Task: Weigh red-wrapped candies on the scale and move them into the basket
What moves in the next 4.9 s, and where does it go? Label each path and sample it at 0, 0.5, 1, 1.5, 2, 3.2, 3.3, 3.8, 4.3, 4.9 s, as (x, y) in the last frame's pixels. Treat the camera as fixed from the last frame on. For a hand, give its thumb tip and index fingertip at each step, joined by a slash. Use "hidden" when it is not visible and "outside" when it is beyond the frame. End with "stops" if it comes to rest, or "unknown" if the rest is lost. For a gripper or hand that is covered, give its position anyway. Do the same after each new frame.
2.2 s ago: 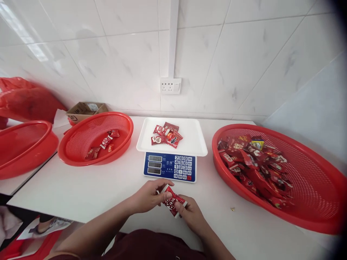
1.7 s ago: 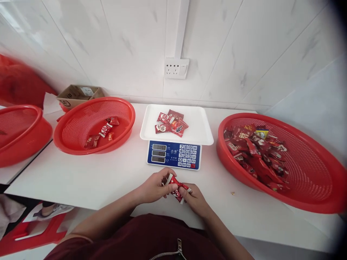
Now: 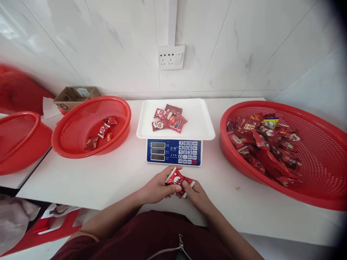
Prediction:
red and white candy packet: (179, 181) (184, 183) (184, 184) (179, 188) (188, 178) (187, 184) (186, 184) (179, 187) (180, 186) (182, 184)
red plastic mesh basket: (16, 141) (16, 141) (16, 141) (16, 141) (16, 141) (16, 141) (16, 141) (67, 126) (99, 116) (100, 115)
pair of red and white candies: (159, 119) (159, 119) (159, 119) (159, 119) (159, 119) (160, 119) (148, 111) (90, 122) stops
left hand: (182, 187)/(181, 169) (188, 193)/(187, 172) (188, 196)/(187, 173) (182, 196)/(183, 171) (170, 169)/(173, 151) (163, 120)/(160, 124) (148, 114)/(146, 118) unknown
right hand: (182, 181)/(174, 192) (185, 184)/(181, 199) (185, 184)/(181, 197) (182, 187)/(179, 199) (191, 174)/(182, 183) (190, 178)/(181, 186) (189, 178)/(181, 186) (181, 183)/(175, 189) stops

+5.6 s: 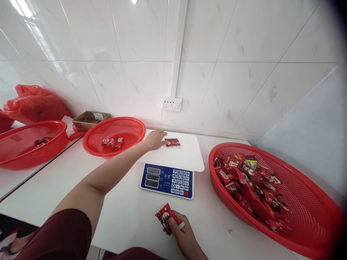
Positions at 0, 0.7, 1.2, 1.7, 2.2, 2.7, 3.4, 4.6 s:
red and white candy packet: (167, 218) (170, 218) (173, 199) (159, 145) stops
handful of red candies: hidden hidden hidden hidden hidden hidden (282, 164) (143, 148)
right hand: (169, 217)/(163, 222) (172, 216)/(167, 213) (169, 198)/(164, 204) (208, 186)/(204, 179) unknown

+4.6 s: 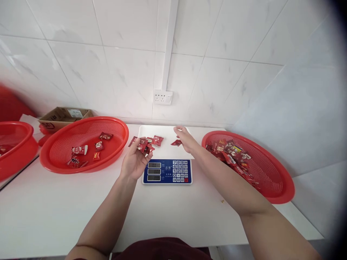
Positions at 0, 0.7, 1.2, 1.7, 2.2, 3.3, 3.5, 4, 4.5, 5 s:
handful of red candies: (142, 144) (162, 157) (168, 145) stops
small red candy: hidden hidden (155, 152) (165, 167) (156, 161) (156, 161) (156, 163) (151, 161) (108, 154) (108, 150)
red candy packet with dark ends: hidden hidden (177, 158) (177, 168) (178, 162) (231, 163) (224, 158) hidden hidden hidden
red and yellow snack packet: hidden hidden hidden hidden hidden hidden hidden (243, 145) (219, 150) (217, 152)
left hand: (139, 139)/(144, 139) (170, 162)/(167, 163) (152, 145)/(153, 144) (166, 158)/(168, 151) (157, 149)/(159, 150) (161, 154)/(160, 150) (162, 156)/(161, 152) (156, 153)/(155, 150) (108, 142)/(103, 143) (102, 136)/(106, 139)
right hand: (174, 128)/(175, 129) (160, 147)/(162, 150) (168, 153)/(165, 149) (171, 170)/(170, 167) (181, 159)/(179, 161) (237, 166)/(233, 161) (220, 161)/(222, 150) (236, 145)/(238, 143) (216, 150)/(218, 149) (217, 152)/(217, 147)

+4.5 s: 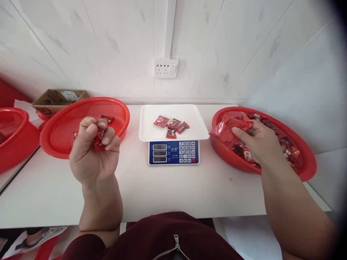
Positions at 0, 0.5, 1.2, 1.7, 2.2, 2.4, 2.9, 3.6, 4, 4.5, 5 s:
small red candy: (101, 137) (102, 133) (113, 133) (148, 142) (199, 194) (198, 186) (197, 188) hidden hidden (164, 119) hidden
red and yellow snack packet: (232, 129) (230, 130) (194, 112) (173, 117) stops
left hand: (99, 123)/(91, 124) (92, 116)/(95, 119) (111, 119)/(114, 120) (161, 150)/(161, 139) (209, 207)/(215, 172) (206, 194)/(201, 180) (200, 186)/(191, 196) (177, 163)/(178, 165) (169, 121)/(171, 120) (162, 120)/(162, 115) (177, 129)/(174, 115)
right hand: (232, 128)/(233, 126) (232, 130)/(232, 125) (199, 115)/(196, 110) (195, 178)/(190, 179) (199, 187)/(200, 197) (201, 183)/(202, 193) (199, 188)/(198, 195) (192, 172)/(187, 172) (190, 187)/(187, 190) (187, 191)/(185, 191) (187, 188)/(184, 188)

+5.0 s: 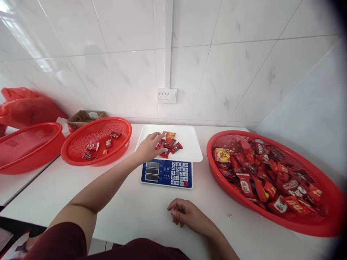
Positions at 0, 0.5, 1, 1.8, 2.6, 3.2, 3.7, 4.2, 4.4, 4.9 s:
left hand: (167, 149)/(166, 136) (176, 148)/(176, 141) (179, 169)/(185, 156) (146, 153)/(145, 163) (157, 192)/(158, 195) (155, 193)/(157, 194) (166, 210)/(167, 209) (166, 208)/(168, 205) stops
right hand: (169, 212)/(169, 212) (169, 209)/(169, 210) (168, 213)/(172, 219) (168, 213)/(170, 217) (227, 175)/(219, 156) unknown

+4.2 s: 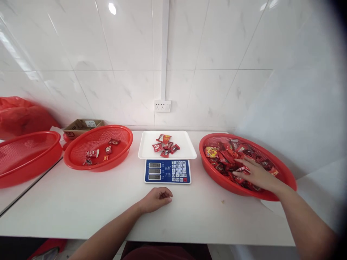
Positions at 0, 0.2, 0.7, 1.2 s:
right hand: (234, 172)/(234, 161) (236, 172)/(234, 166) (242, 161)/(240, 161) (246, 150)/(245, 149)

